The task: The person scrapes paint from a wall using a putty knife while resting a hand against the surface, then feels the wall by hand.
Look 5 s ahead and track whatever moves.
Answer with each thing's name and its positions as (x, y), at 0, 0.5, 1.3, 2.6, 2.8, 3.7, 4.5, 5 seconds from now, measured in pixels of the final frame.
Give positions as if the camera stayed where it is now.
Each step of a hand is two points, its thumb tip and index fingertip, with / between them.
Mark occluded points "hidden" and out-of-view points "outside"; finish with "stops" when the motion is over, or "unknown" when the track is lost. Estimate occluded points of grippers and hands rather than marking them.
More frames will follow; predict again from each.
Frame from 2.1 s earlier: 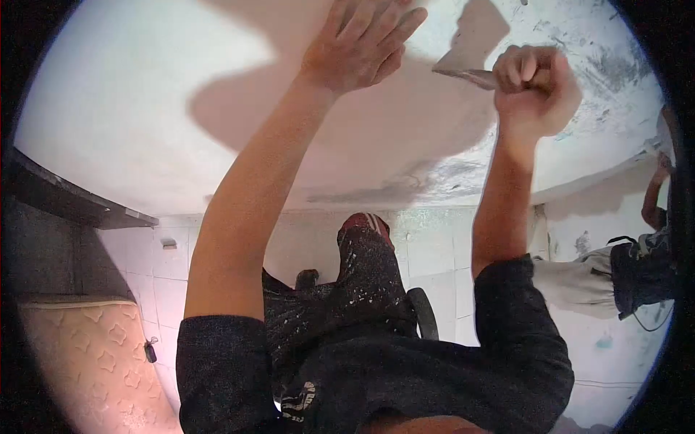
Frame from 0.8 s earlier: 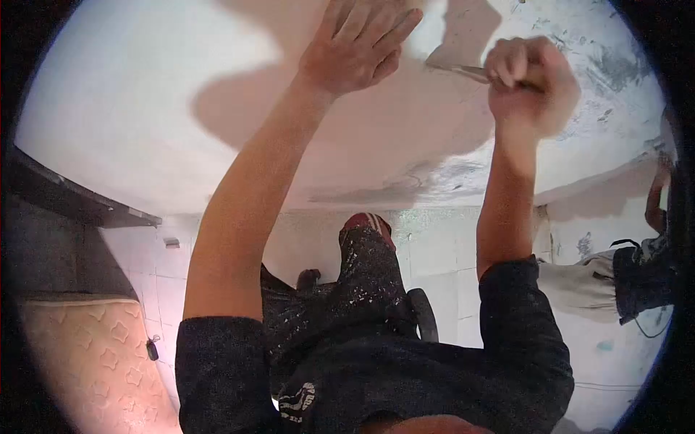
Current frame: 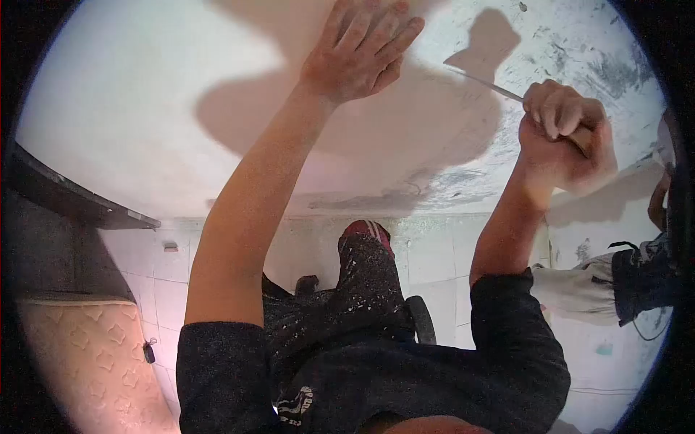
putty knife with wooden handle: (520, 99) (514, 90) (502, 97) (509, 98) (518, 103) (541, 111) (504, 104) (499, 108)
right hand: (594, 112)/(569, 131) (574, 87)/(550, 108) (556, 66)/(545, 97) (583, 101)/(560, 118) (595, 108)/(572, 125) (573, 108)/(563, 126) (583, 110)/(558, 123) (576, 112)/(552, 129)

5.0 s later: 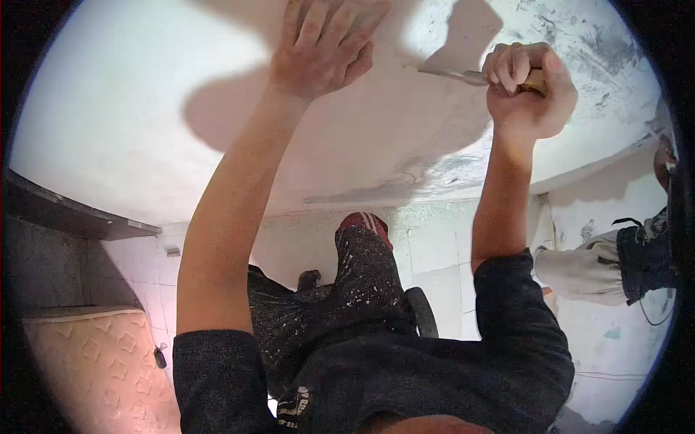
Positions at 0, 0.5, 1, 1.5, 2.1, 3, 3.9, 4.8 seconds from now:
putty knife with wooden handle: (481, 78) (487, 76) (452, 88) (451, 76) (467, 50) (502, 39) (480, 35) (477, 37)
left hand: (369, 39)/(387, 3) (370, 39)/(387, 3) (369, 43)/(384, 13) (379, 39)/(396, 12) (379, 31)/(396, 6) (393, 24)/outside (396, 22)/outside (377, 24)/outside
right hand: (566, 76)/(542, 97) (562, 69)/(536, 85) (494, 74)/(483, 95) (469, 77)/(479, 82) (550, 59)/(528, 78) (546, 33)/(527, 48) (512, 25)/(500, 44) (528, 31)/(503, 54)

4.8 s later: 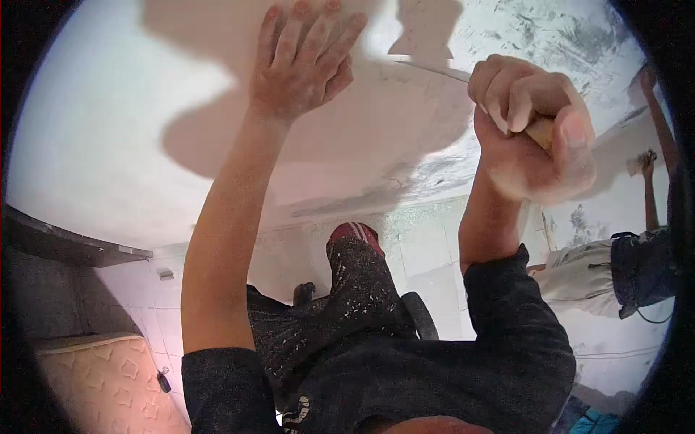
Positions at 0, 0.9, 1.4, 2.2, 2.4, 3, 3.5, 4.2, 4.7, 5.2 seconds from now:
putty knife with wooden handle: (469, 81) (427, 111) (491, 104) (498, 134) (501, 135) (467, 113) (459, 94) (432, 252) (435, 347) (435, 353)
left hand: (348, 52)/(370, 19) (334, 60)/(352, 17) (349, 65)/(366, 22) (343, 70)/(365, 24) (343, 72)/(366, 28) (330, 79)/(347, 34) (335, 79)/(346, 32) (345, 97)/(350, 55) (378, 121)/(377, 81) (403, 144)/(421, 108)
right hand: (535, 79)/(498, 100) (460, 106)/(471, 133) (576, 113)/(543, 129) (550, 157)/(542, 168) (562, 131)/(539, 155) (547, 99)/(525, 122) (534, 73)/(523, 98) (428, 243)/(434, 259) (431, 312)/(435, 325) (440, 327)/(443, 337)

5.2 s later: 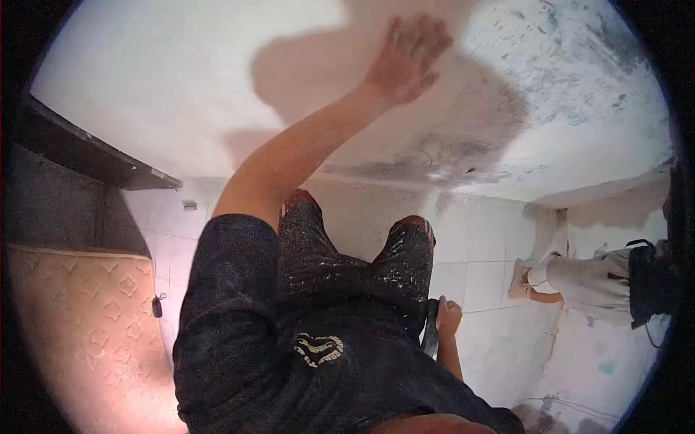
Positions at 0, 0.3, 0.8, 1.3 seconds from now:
left hand: (433, 83)/(450, 53) (419, 50)/(445, 23) unknown

